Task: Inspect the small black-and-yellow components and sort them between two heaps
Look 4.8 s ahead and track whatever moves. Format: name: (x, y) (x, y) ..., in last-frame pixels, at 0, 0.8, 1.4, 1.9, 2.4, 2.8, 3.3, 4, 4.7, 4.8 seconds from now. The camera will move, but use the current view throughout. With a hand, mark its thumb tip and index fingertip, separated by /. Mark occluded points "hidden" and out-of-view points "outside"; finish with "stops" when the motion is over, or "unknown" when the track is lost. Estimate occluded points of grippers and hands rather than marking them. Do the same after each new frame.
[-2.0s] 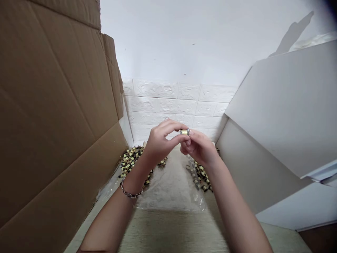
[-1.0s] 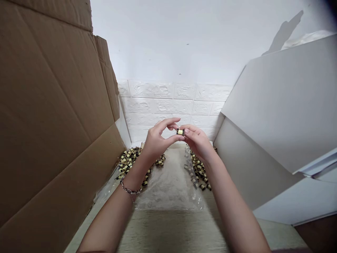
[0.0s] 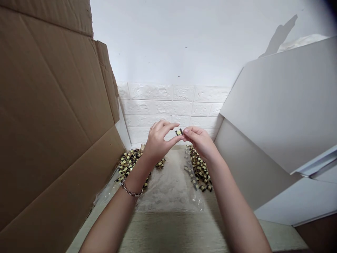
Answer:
left hand: (184, 138)/(180, 126) (174, 127)/(177, 132) (171, 125)/(176, 129) (188, 139)/(184, 128) (184, 137)/(181, 132) (182, 137)/(180, 132) (181, 135)/(179, 131) (179, 135)/(178, 130) stops
right hand: (185, 129)/(183, 135) (177, 139)/(179, 132) (183, 131)/(182, 134) (188, 126)/(186, 130) (186, 126)/(185, 131) (187, 128)/(187, 131) (189, 125)/(183, 127) (187, 128)/(185, 130) (190, 126)/(188, 128) (191, 125)/(188, 128)

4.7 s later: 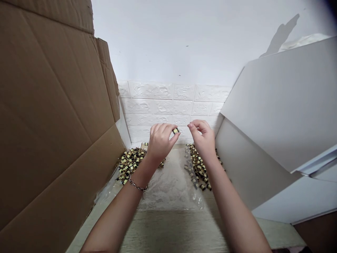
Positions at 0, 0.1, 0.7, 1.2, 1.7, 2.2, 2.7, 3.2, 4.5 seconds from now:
small black-and-yellow component: (176, 131) (175, 131) (178, 131) (178, 130) (178, 130) (179, 131) (180, 131) (183, 134) hidden
left hand: (179, 133)/(177, 129) (179, 133)/(177, 129) (181, 134)/(179, 129) (182, 133)/(179, 127) (183, 133)/(180, 128) (182, 134)/(180, 130) (184, 134)/(181, 130) (186, 137)/(185, 132) (175, 136)/(175, 135)
right hand: (191, 124)/(189, 127) (192, 124)/(189, 127) (184, 127)/(181, 129) (185, 127)/(182, 131) (186, 126)/(183, 128) (186, 126)/(182, 130) (188, 125)/(186, 132) (190, 125)/(189, 132) (178, 136)/(174, 138)

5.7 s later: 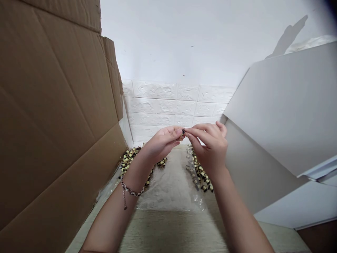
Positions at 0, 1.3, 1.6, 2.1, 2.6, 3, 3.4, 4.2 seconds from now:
left hand: (183, 130)/(188, 133) (186, 133)/(183, 127) stops
right hand: (188, 133)/(185, 133) (199, 126)/(192, 133) (195, 126)/(187, 137) (189, 133)/(186, 143) (190, 132)/(187, 143) (189, 133)/(185, 144) stops

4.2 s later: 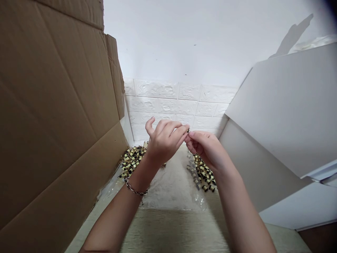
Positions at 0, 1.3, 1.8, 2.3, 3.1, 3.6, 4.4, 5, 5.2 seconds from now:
left hand: (186, 133)/(187, 129) (190, 134)/(190, 129) (183, 128)/(188, 134) (184, 129)/(189, 135) (184, 132)/(186, 135) (183, 128)/(187, 132) (185, 127)/(188, 131) (190, 129)/(192, 133) (190, 129)/(192, 134)
right hand: (190, 132)/(186, 143) (193, 136)/(196, 146) (193, 134)/(194, 144) (197, 131)/(196, 139) (192, 134)/(193, 142) (190, 134)/(192, 143) (195, 132)/(192, 131) stops

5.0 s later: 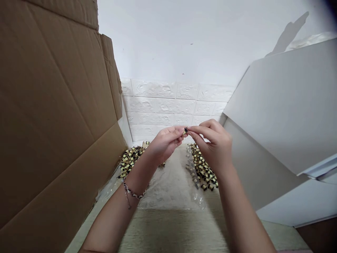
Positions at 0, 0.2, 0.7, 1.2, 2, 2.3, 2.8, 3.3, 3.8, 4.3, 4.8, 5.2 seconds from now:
left hand: (186, 129)/(189, 133) (186, 129)/(188, 133) (186, 129)/(189, 132) (184, 128)/(185, 124) (186, 132)/(188, 125) (186, 133)/(187, 126) (184, 130)/(182, 125) (184, 130)/(182, 126) (184, 129)/(183, 125) (185, 129)/(184, 124) (186, 132)/(185, 126) (186, 133)/(185, 128)
right hand: (193, 132)/(187, 130) (193, 132)/(187, 130) (192, 131)/(187, 130) (192, 131)/(189, 135) (195, 130)/(195, 134) (196, 131)/(196, 135) (198, 127)/(197, 131) (195, 125)/(191, 127) stops

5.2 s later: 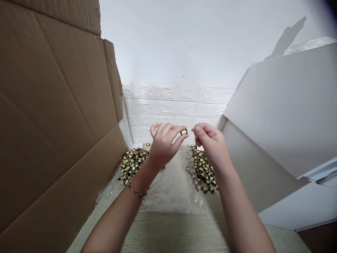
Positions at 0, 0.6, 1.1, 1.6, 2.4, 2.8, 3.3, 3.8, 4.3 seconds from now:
right hand: (197, 127)/(192, 132) (198, 126)/(194, 130) (191, 129)/(187, 128) (191, 130)/(187, 131) (193, 128)/(194, 134) (194, 127)/(195, 137) stops

